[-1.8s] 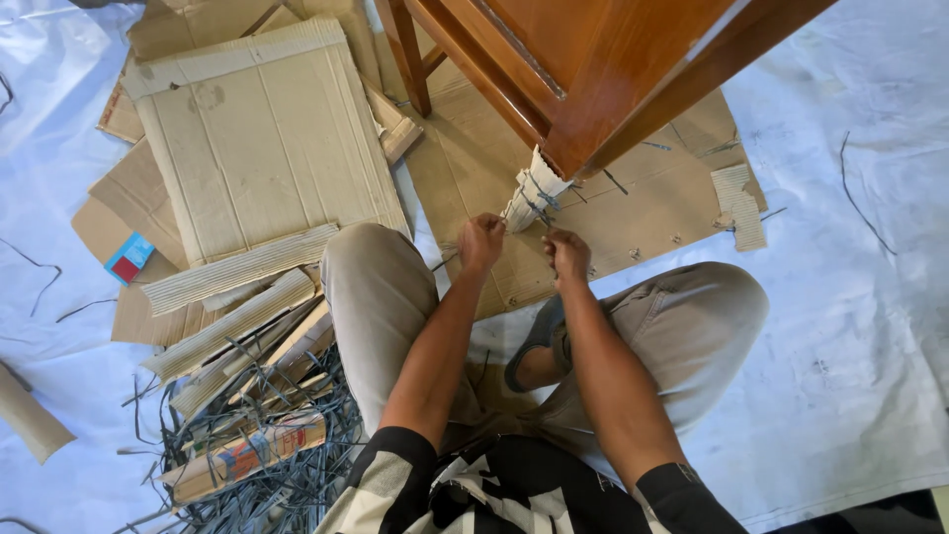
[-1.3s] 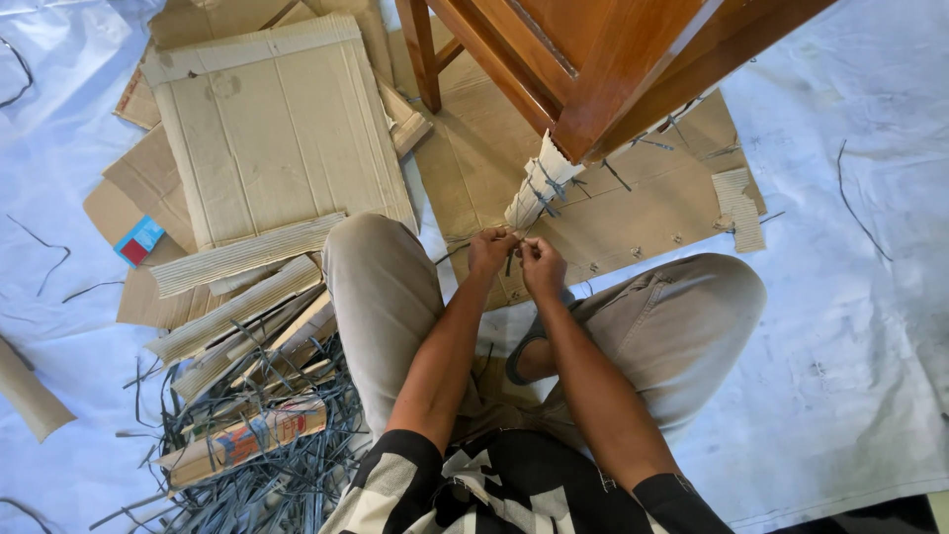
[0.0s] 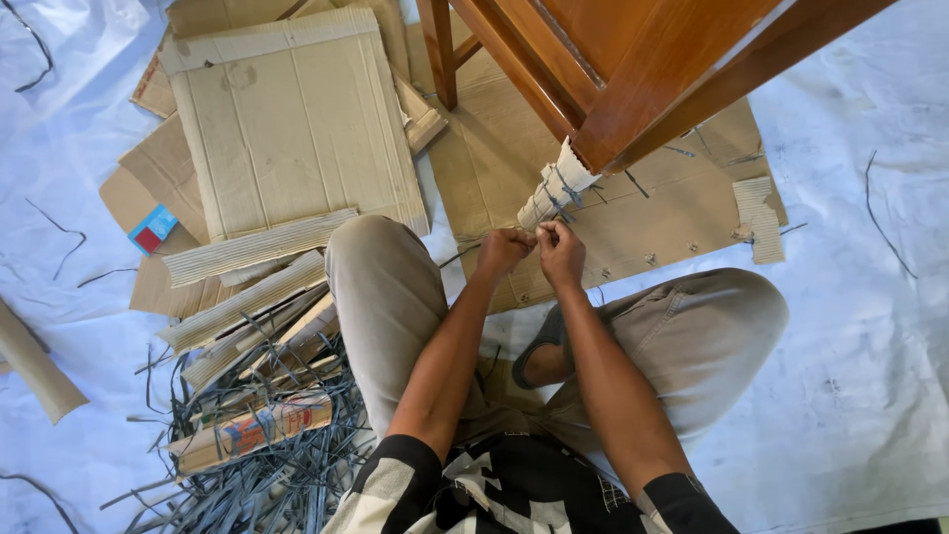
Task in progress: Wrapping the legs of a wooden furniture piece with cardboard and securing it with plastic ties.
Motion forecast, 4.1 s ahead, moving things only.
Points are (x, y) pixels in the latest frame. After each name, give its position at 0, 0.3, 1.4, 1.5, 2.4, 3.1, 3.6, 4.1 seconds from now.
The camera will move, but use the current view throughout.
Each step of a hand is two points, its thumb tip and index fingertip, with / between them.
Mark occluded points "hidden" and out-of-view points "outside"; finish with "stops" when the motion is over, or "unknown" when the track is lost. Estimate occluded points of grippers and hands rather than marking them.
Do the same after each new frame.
dark grey plastic tie: (537, 233) (532, 234) (537, 226) (539, 227) (545, 216) (544, 209) (543, 243) (541, 234)
left hand: (528, 251)/(531, 243) (522, 247)/(522, 245) (526, 214)/(537, 221) (526, 215)/(537, 222) (517, 209)/(517, 210) (514, 194)/(517, 197) (545, 238)/(541, 235) (543, 244)/(541, 237)
right hand: (539, 231)/(540, 228) (540, 240)/(533, 229) (541, 231)/(541, 228) (542, 231)/(542, 227) (558, 228)/(566, 224) (565, 231)/(572, 234) (545, 255)/(543, 254) (541, 225)/(546, 226)

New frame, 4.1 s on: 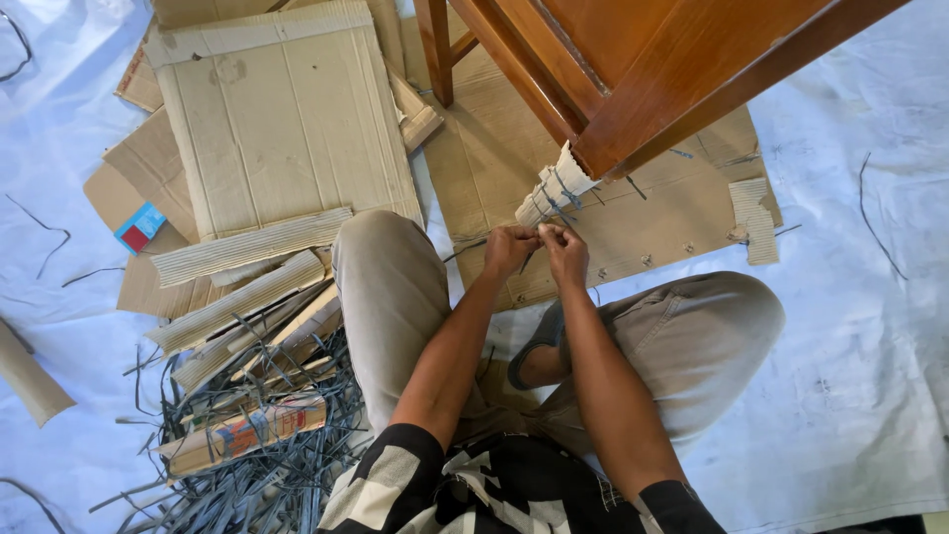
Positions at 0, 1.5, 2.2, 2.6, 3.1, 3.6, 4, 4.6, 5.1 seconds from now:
dark grey plastic tie: (538, 234) (538, 214) (537, 219) (534, 218) (542, 216) (546, 217) (549, 201) stops
left hand: (540, 244)/(538, 238) (532, 219)/(533, 224) (533, 229)/(536, 216) (530, 225)/(531, 220) (532, 221)/(530, 217) (536, 227)/(535, 223) (530, 249)/(530, 240) (508, 261)/(508, 253) (443, 283)/(443, 275)
right hand: (538, 226)/(544, 226) (540, 225)/(544, 223) (539, 226)/(537, 220) (540, 228)/(540, 222) (548, 220)/(549, 220) (563, 217)/(559, 219) (611, 227)/(586, 216) (563, 251)/(546, 254) (461, 260)/(456, 262)

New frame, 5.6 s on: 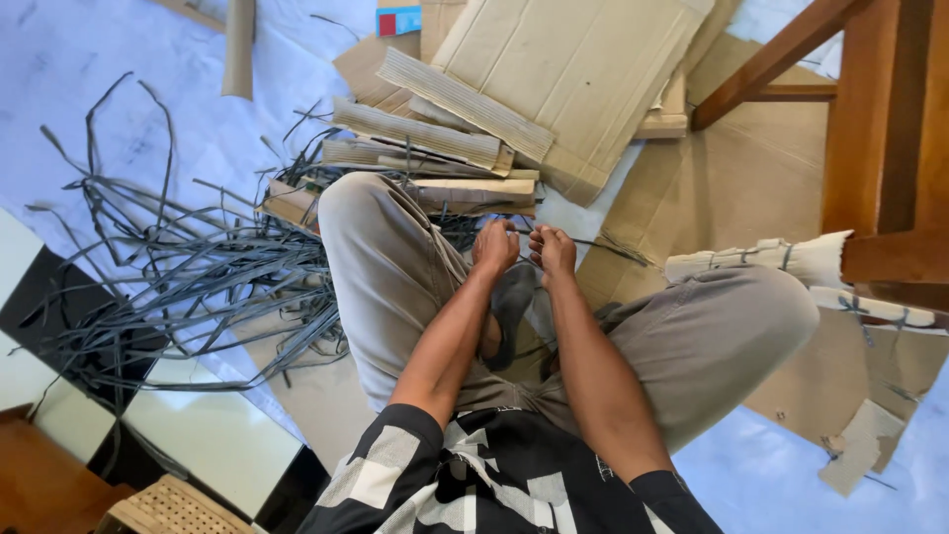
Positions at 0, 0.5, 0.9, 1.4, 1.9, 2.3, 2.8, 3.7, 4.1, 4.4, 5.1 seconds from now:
dark grey plastic tie: hidden (502, 241) (540, 201) (562, 202) (583, 237) (643, 261) (696, 308) (742, 316) (747, 318) (737, 311) (697, 290)
left hand: (515, 234)/(515, 230) (480, 230)/(477, 224) (539, 207)/(539, 198) (554, 185)/(551, 180) (583, 188)/(588, 194) (655, 227)/(658, 235) (704, 266)/(702, 263) (759, 303)/(770, 310) (788, 329)/(781, 325) (759, 317)/(750, 309) (673, 295)/(673, 290)
right hand: (544, 227)/(538, 226) (558, 243)/(552, 242) (556, 232)/(553, 231) (585, 223)/(577, 227) (609, 256)/(608, 265) (647, 278)/(639, 283) (692, 335)/(684, 341) (732, 329)/(730, 325) (727, 327)/(736, 315) (732, 327)/(741, 316) (706, 331)/(702, 330)

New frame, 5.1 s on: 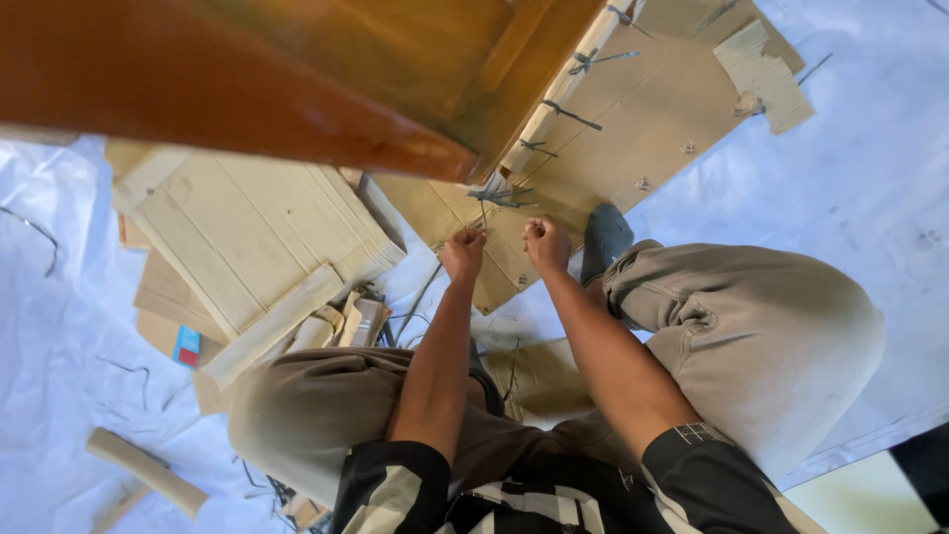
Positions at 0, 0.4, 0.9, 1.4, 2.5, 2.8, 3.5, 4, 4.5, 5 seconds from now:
dark grey plastic tie: (486, 215) (482, 211) (488, 203) (506, 197) (479, 222) (489, 225) (497, 226) (495, 232) (501, 245) (497, 248)
left hand: (483, 237)/(480, 234) (472, 224)/(474, 216) (469, 204)/(466, 211) (471, 199)/(463, 207) (457, 232)/(460, 227) (469, 236)/(469, 230) (497, 248)/(498, 243) (484, 236)/(482, 234) (502, 245)/(500, 243) (505, 250)/(500, 246)
right hand: (526, 228)/(528, 228) (530, 238)/(531, 236) (502, 212)/(504, 183) (515, 209)/(509, 193) (515, 242)/(518, 246) (521, 241)/(523, 239) (525, 236)/(525, 232) (525, 233)/(541, 223) (511, 262)/(508, 260) (501, 263)/(502, 255)

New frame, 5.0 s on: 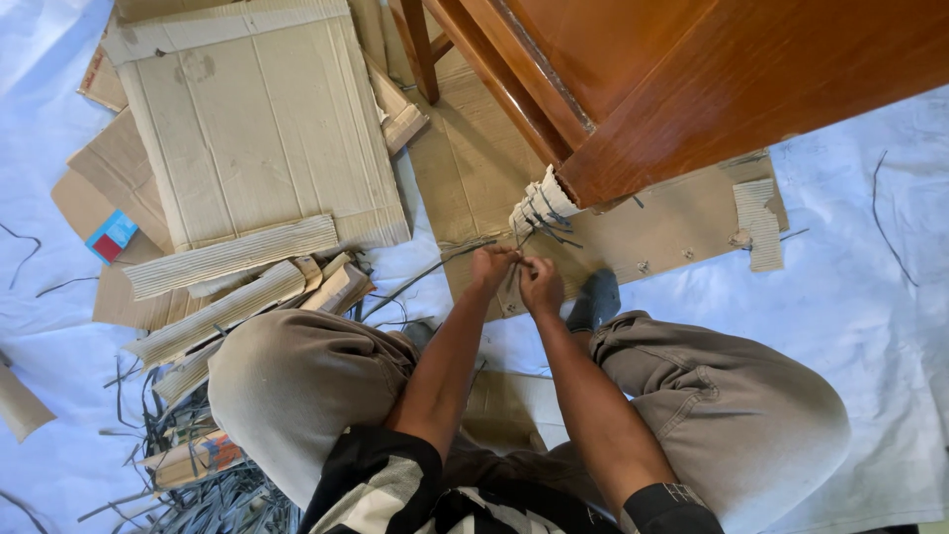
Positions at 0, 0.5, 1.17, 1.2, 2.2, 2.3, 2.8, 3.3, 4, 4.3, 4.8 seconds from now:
dark grey plastic tie: (519, 252) (522, 255) (521, 240) (521, 240) (521, 240) (519, 239) (521, 234) (518, 221) (515, 227) stops
left hand: (523, 257)/(518, 252) (526, 268)/(526, 259) (518, 242)/(516, 248) (520, 240)/(517, 245) (517, 252)/(523, 245) (514, 252)/(519, 247) (503, 231)/(502, 235) (490, 219)/(490, 221) (506, 237)/(510, 235) (506, 236)/(507, 232) (505, 223)/(506, 226)
right hand: (523, 266)/(524, 260) (531, 243)/(534, 244) (528, 249)/(523, 246) (528, 249)/(523, 247) (528, 254)/(524, 247) (529, 256)/(522, 248) (537, 246)/(542, 243) (549, 235)/(559, 241) (523, 236)/(520, 224) (511, 234)/(505, 226) (512, 234)/(508, 228)

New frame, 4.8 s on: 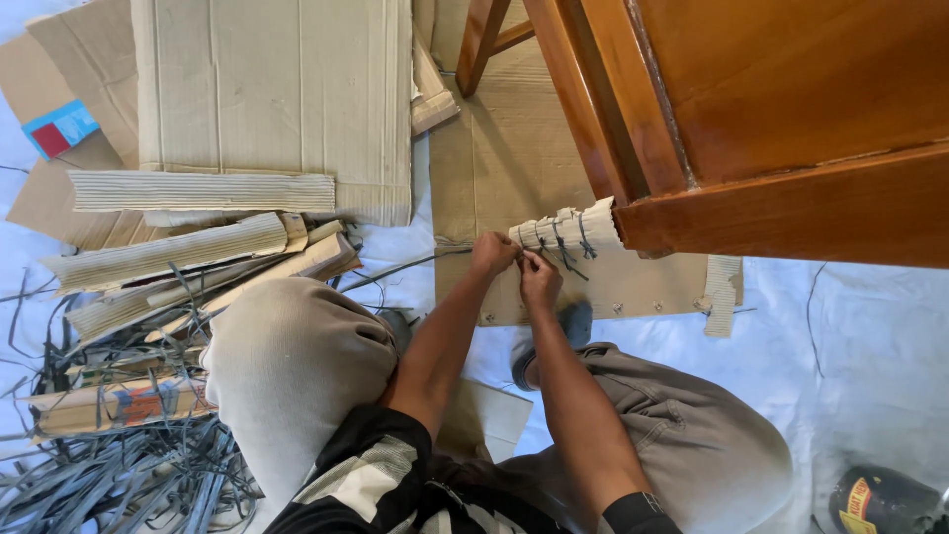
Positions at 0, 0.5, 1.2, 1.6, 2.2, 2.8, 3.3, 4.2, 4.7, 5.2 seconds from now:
varnished wooden chair: (727, 126) (727, 126) (727, 126) (727, 126) (727, 126) (727, 126) (727, 126) (750, 78) (762, 63) (814, 82)
dark grey plastic tie: (519, 249) (536, 243) (551, 240) (551, 249) (552, 248) (555, 246) (582, 297) stops
left hand: (514, 245)/(512, 248) (519, 247)/(518, 249) (523, 247)/(522, 253) (521, 260)/(525, 251) (515, 247)/(518, 247) (512, 235)/(515, 235) (519, 220)/(520, 213) (597, 166)/(604, 155) (598, 165)/(597, 151) outside
right hand: (525, 259)/(522, 252) (531, 260)/(528, 255) (532, 256)/(534, 253) (531, 264)/(526, 256) (538, 263)/(541, 259) (545, 271)/(554, 271) (602, 263)/(597, 267) (658, 194)/(733, 187) (652, 198)/(739, 182) (766, 265)/(773, 225)

